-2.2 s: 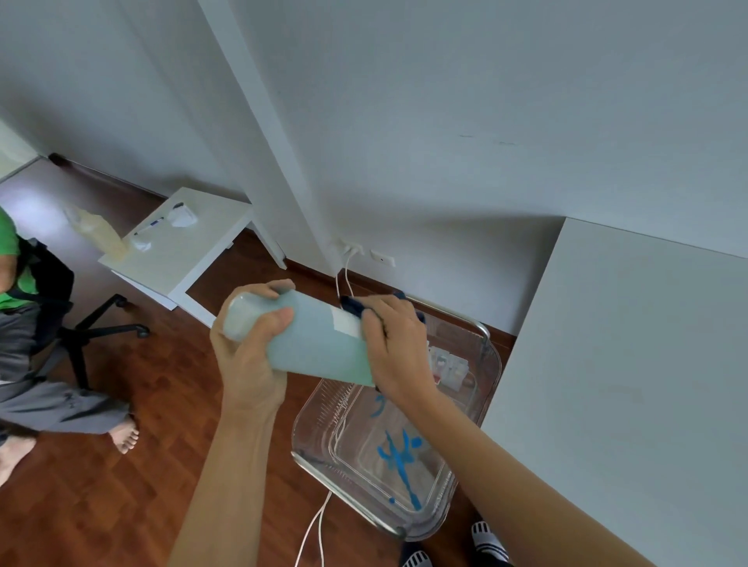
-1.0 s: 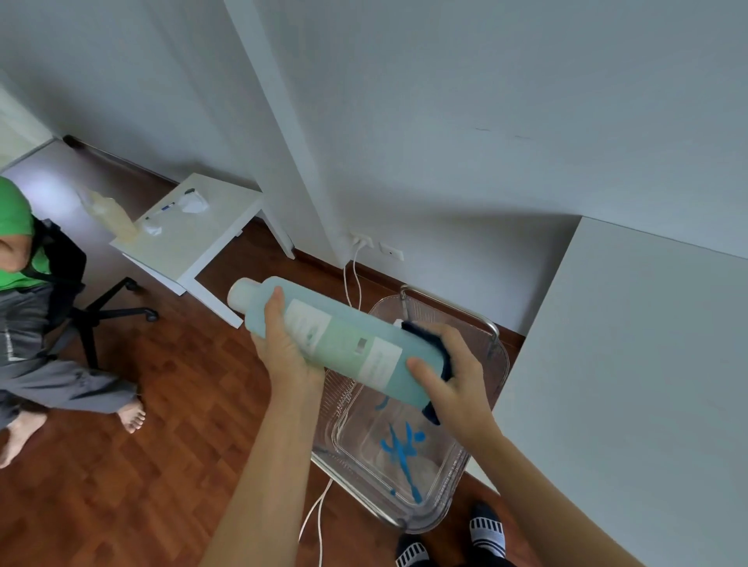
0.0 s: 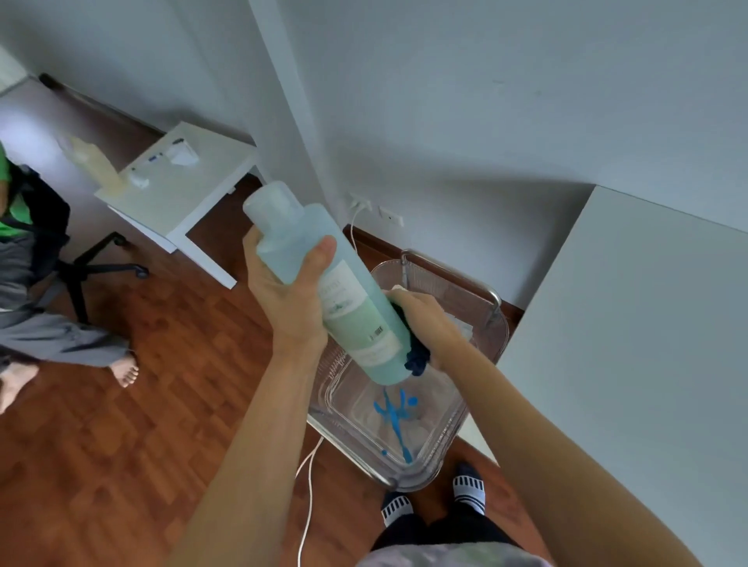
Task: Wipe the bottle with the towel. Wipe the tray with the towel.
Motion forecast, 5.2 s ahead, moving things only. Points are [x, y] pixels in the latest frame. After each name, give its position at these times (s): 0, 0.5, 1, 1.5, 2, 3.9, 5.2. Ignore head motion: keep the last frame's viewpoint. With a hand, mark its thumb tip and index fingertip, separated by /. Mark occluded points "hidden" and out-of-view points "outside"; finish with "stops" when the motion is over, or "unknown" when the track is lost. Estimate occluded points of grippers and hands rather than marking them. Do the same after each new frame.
pale blue-green plastic bottle: [333, 286] [353, 312] [350, 297] [400, 303] [410, 315] stops
dark blue towel: [415, 351] [387, 414] [431, 402] [437, 408] [418, 418] [399, 433] [425, 443]
left hand: [329, 237]/[284, 221] [368, 279]/[326, 256] [367, 279]/[324, 266] [426, 295]/[386, 272] [427, 326]/[370, 295] [313, 392]/[302, 373] [316, 393]/[303, 374]
right hand: [381, 293]/[373, 315] [393, 344]/[382, 373] [444, 353]/[433, 376] [448, 359]/[435, 379] [413, 397]/[408, 397] [412, 430]/[394, 444] [431, 430]/[413, 454]

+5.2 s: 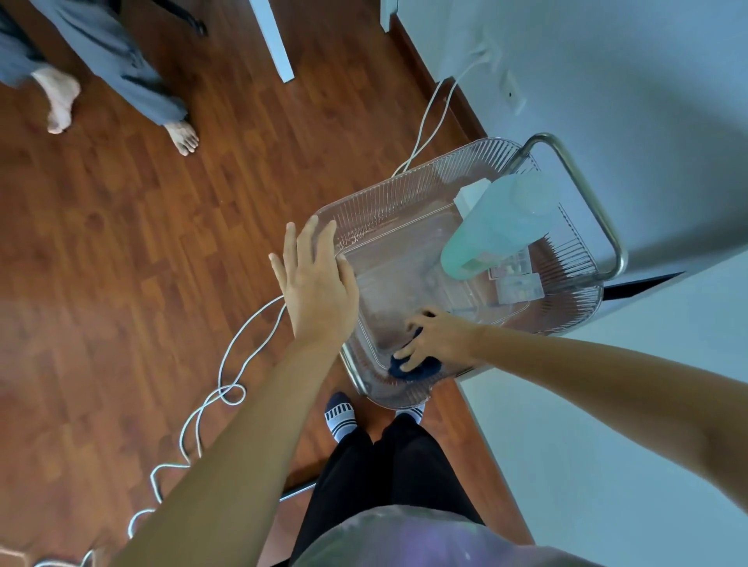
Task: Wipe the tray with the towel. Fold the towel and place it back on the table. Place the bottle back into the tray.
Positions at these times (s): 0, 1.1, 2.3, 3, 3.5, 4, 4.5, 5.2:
dark blue towel: [414, 364] [406, 276] [515, 374] outside outside [613, 554] [605, 562] [605, 562]
left hand: [332, 254]/[328, 223] [334, 253]/[329, 226] [493, 375]/[495, 340] outside outside [615, 529]/[660, 504] [524, 382]/[529, 344] [472, 260]/[472, 263]
right hand: [428, 356]/[396, 365] [401, 292]/[422, 258] [516, 384]/[581, 334] outside outside outside [624, 465]/[628, 428] [515, 263]/[508, 235]

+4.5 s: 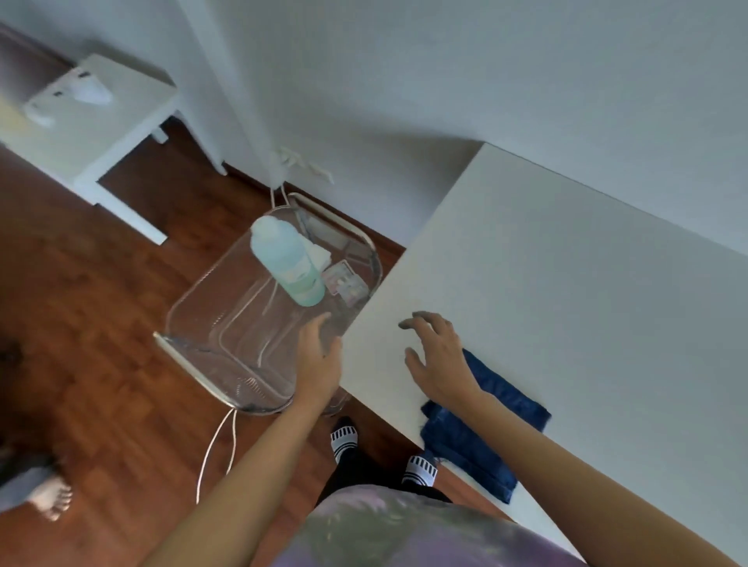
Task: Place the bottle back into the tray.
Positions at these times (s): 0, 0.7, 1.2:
pale blue-green plastic bottle: [288, 261] [288, 257] [231, 283]
left hand: [336, 338]/[330, 313] [289, 286]/[300, 289] [235, 303]/[256, 303]
right hand: [410, 349]/[401, 326] [318, 273]/[310, 259] [266, 285]/[256, 277]

